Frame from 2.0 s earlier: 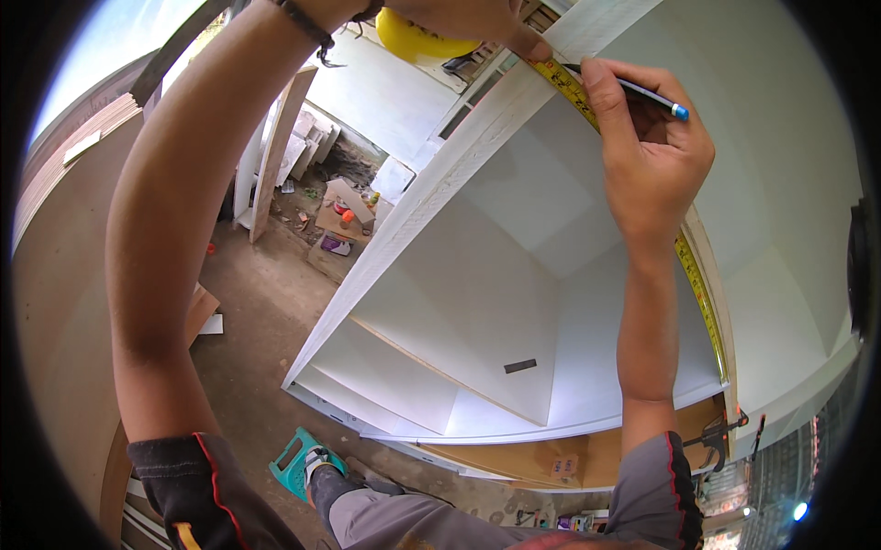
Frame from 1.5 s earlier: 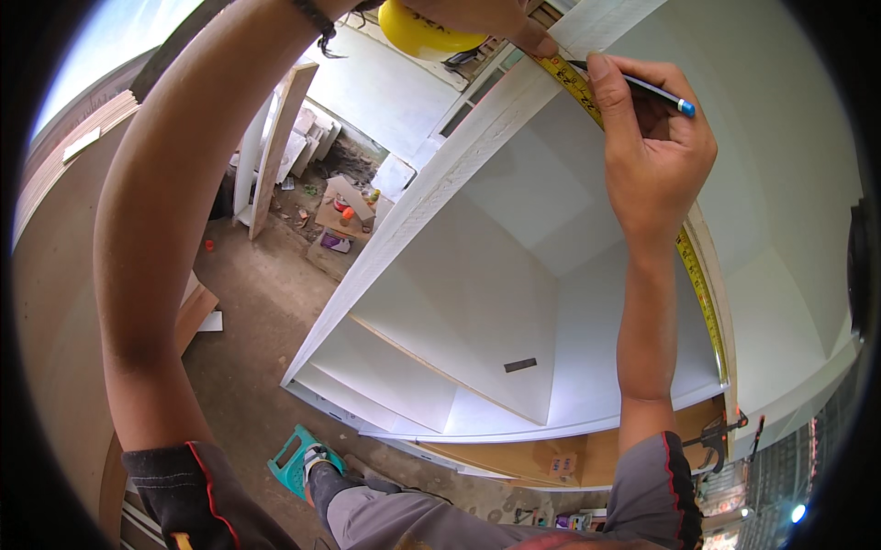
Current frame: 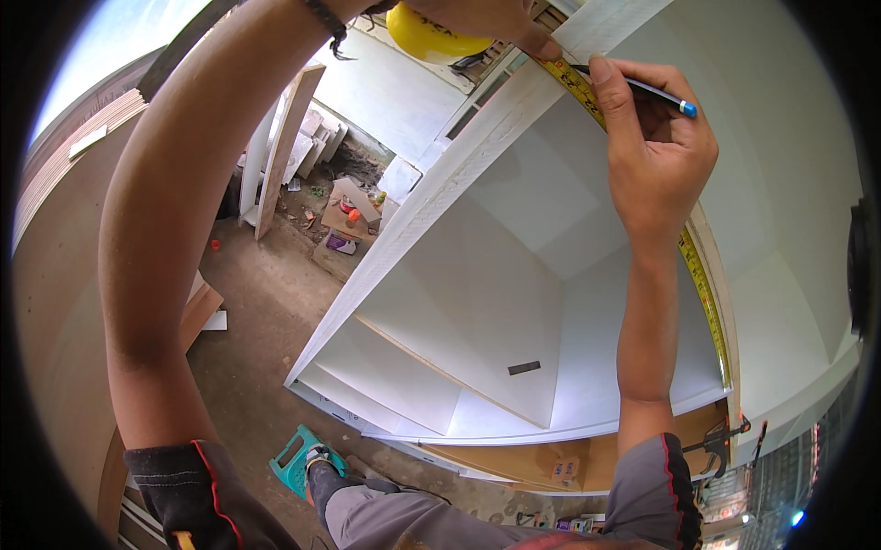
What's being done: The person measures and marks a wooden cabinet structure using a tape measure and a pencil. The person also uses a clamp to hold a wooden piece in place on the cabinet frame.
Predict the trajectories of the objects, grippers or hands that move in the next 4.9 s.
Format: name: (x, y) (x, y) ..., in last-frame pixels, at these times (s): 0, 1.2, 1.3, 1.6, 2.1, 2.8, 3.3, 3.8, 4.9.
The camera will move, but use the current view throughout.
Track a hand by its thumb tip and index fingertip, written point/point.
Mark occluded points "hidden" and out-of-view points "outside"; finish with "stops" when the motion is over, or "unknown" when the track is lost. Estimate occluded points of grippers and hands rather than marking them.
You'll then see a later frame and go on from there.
yellow tape measure: (438, 36) (439, 37) (439, 38) (439, 37) hidden hidden hidden (435, 48) (652, 206)
black pencil with blue end: hidden hidden hidden (633, 85) (631, 83) (627, 82) (628, 81) (686, 124) (721, 397)

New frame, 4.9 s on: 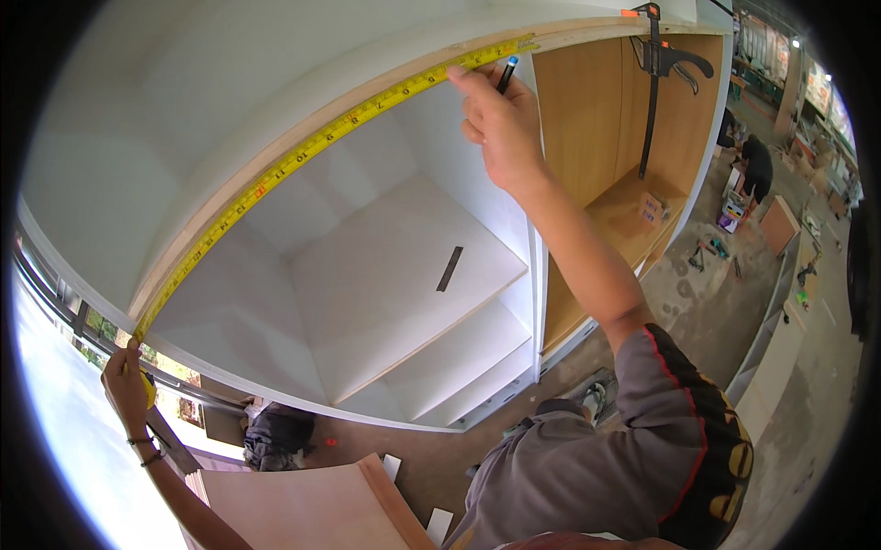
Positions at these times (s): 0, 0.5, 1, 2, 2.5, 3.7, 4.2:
yellow tape measure: (145, 390) (154, 367) (162, 348) (174, 320) (180, 305) (195, 278) (193, 280)
black pencil with blue end: (505, 77) (606, 28) (573, 28) (551, 42) (553, 45) (561, 54) (562, 51)
right hand: (456, 71)/(478, 86) (555, 17)/(561, 22) (546, 30)/(536, 22) (553, 35)/(518, 31) (560, 30)/(518, 31) stops

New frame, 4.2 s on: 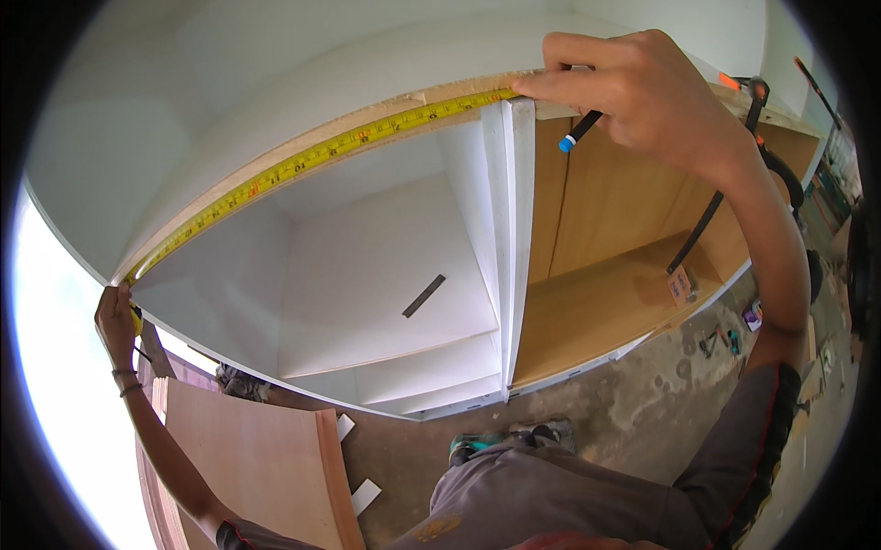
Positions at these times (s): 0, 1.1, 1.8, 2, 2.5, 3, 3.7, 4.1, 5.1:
yellow tape measure: (136, 322) (111, 347) (110, 349) (111, 342) (119, 331) (122, 319) (123, 314) (122, 316) (115, 337)
black pencil with blue end: (582, 128) (616, 119) (634, 103) (640, 102) (642, 98) (645, 97) (645, 99) (649, 97) (643, 105)
left hand: (119, 287)/(122, 300) (124, 282)/(124, 286) (112, 297)/(113, 311) (110, 296)/(113, 312) (115, 289)/(120, 300) (117, 292)/(123, 282) (116, 293)/(121, 285) (111, 294)/(116, 316) (121, 281)/(120, 307)
right hand: (591, 90)/(523, 80) (609, 88)/(535, 64) (628, 67)/(559, 52) (632, 71)/(563, 53) (636, 69)/(569, 52) (629, 64)/(568, 52) (635, 70)/(570, 55) (644, 72)/(581, 55) (645, 85)/(571, 61)

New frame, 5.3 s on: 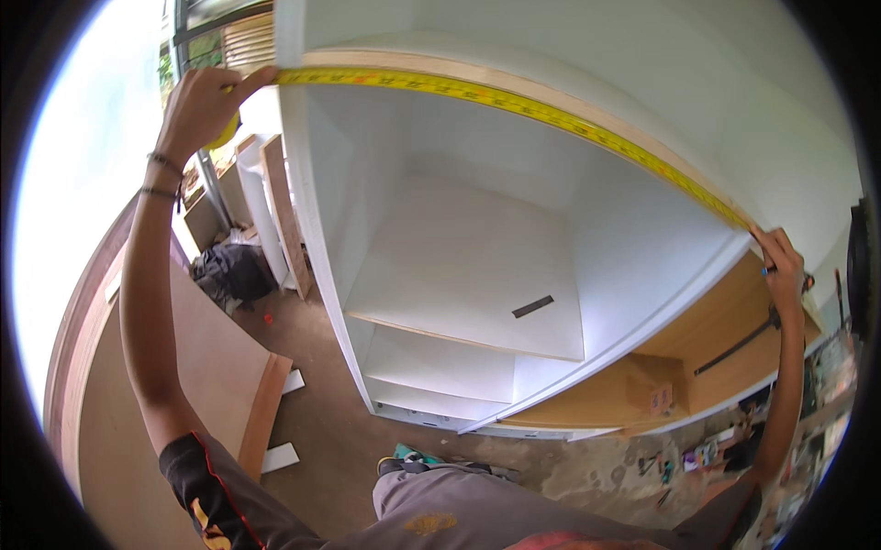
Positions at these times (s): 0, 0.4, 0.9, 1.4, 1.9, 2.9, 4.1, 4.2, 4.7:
yellow tape measure: (223, 131) (242, 123) (390, 392) (427, 447) (387, 456) (422, 436) (603, 370) (605, 372) (675, 443)
black pencil with blue end: (769, 271) (763, 265) (717, 368) (516, 441) (533, 462) (561, 461) (673, 459) (681, 457) (683, 412)
left hand: (268, 75)/(230, 107) (250, 77)/(219, 103) (328, 337)/(331, 344) (460, 443)/(448, 454) (406, 449)/(406, 455) (440, 433)/(440, 435) (621, 330)/(603, 328) (622, 332)/(604, 328) (686, 421)/(685, 400)
right hand: (769, 254)/(755, 223) (763, 252)/(753, 222) (728, 335)/(727, 318) (519, 443)/(517, 438) (524, 448)/(524, 448) (560, 452)/(560, 448) (679, 447)/(667, 449) (685, 442)/(673, 447) (684, 421)/(683, 417)

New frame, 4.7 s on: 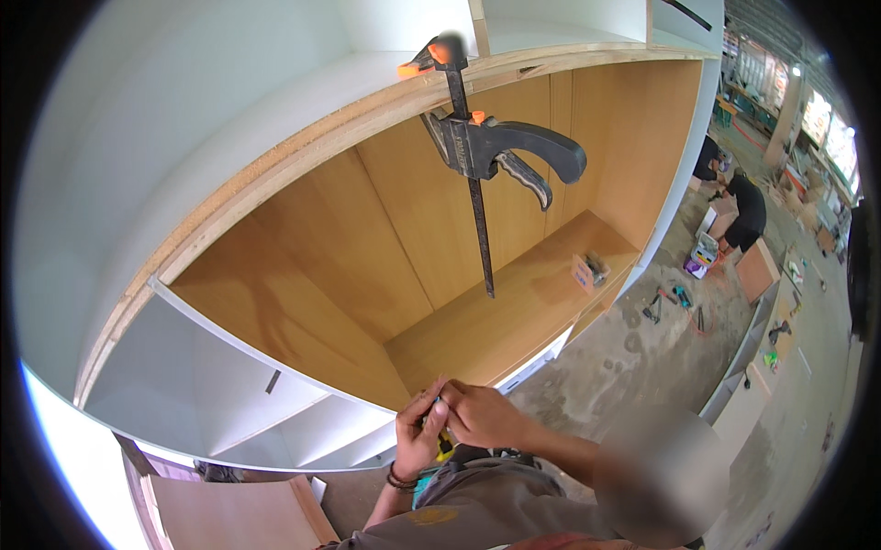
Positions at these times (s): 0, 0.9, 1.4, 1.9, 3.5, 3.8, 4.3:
yellow tape measure: (443, 447) (402, 433) (417, 441) (419, 442) (375, 454) (357, 439) (345, 421)
black pencil with blue end: (439, 399) (385, 401) (403, 410) (410, 413) (376, 440) hidden hidden
black and orange bar clamp: (472, 147) (470, 147) (471, 147) (483, 144) (200, 342) (191, 336) (194, 335)
left hand: (449, 409)/(439, 378) (386, 393)/(403, 401) (414, 404)/(420, 404) (419, 407)/(422, 402) (340, 429)/(365, 402) (315, 420)/(329, 395) (313, 401)/(322, 404)
right hand: (448, 409)/(452, 400) (499, 101)/(510, 162) (483, 108)/(499, 161) (499, 101)/(513, 149) (181, 353)/(219, 356) (169, 351)/(207, 347) (175, 355)/(209, 350)

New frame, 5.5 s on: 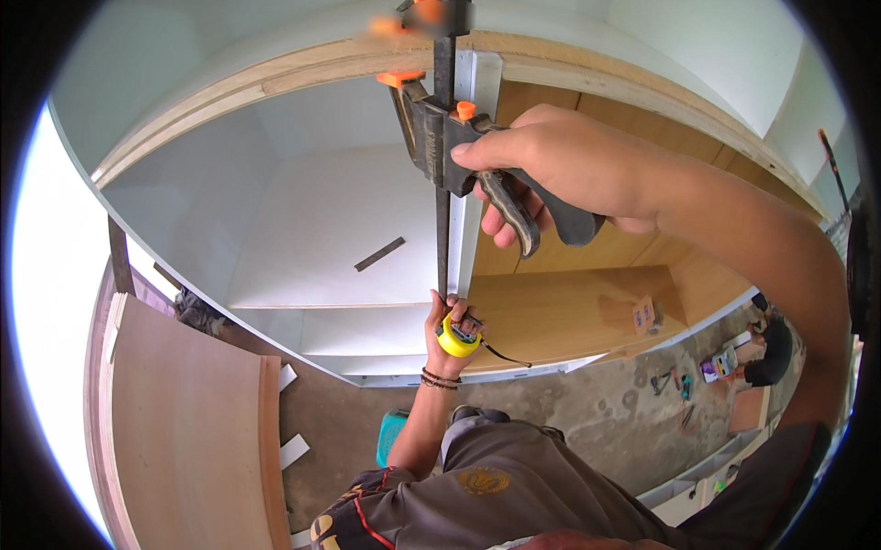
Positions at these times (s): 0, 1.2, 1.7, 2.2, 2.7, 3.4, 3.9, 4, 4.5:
yellow tape measure: (458, 334) (484, 379) (489, 383) (471, 409) (513, 393) (526, 411) (505, 431) (503, 432) (497, 430)
black pencil with blue end: hidden (505, 377) (510, 383) (492, 403) (525, 356) (589, 372) (772, 235) (790, 183) (770, 144)
black and orange bar clamp: (447, 144) (472, 144) (465, 137) (392, 154) (415, 153) stops
left hand: (433, 293)/(450, 307) (496, 341)/(508, 351) (494, 343)/(504, 353) (469, 370)/(481, 376) (512, 349)/(523, 356) (551, 378)/(549, 394) (539, 407)/(532, 412) (537, 411)/(530, 414) (531, 408)/(520, 409)
right hand: (459, 156)/(494, 204) (500, 143)/(482, 207) (440, 156)/(435, 228) (288, 158)/(294, 201) (536, 363)/(531, 343) (585, 372)/(582, 373) (760, 215)/(757, 213) (774, 170)/(774, 169) (755, 140)/(755, 138)

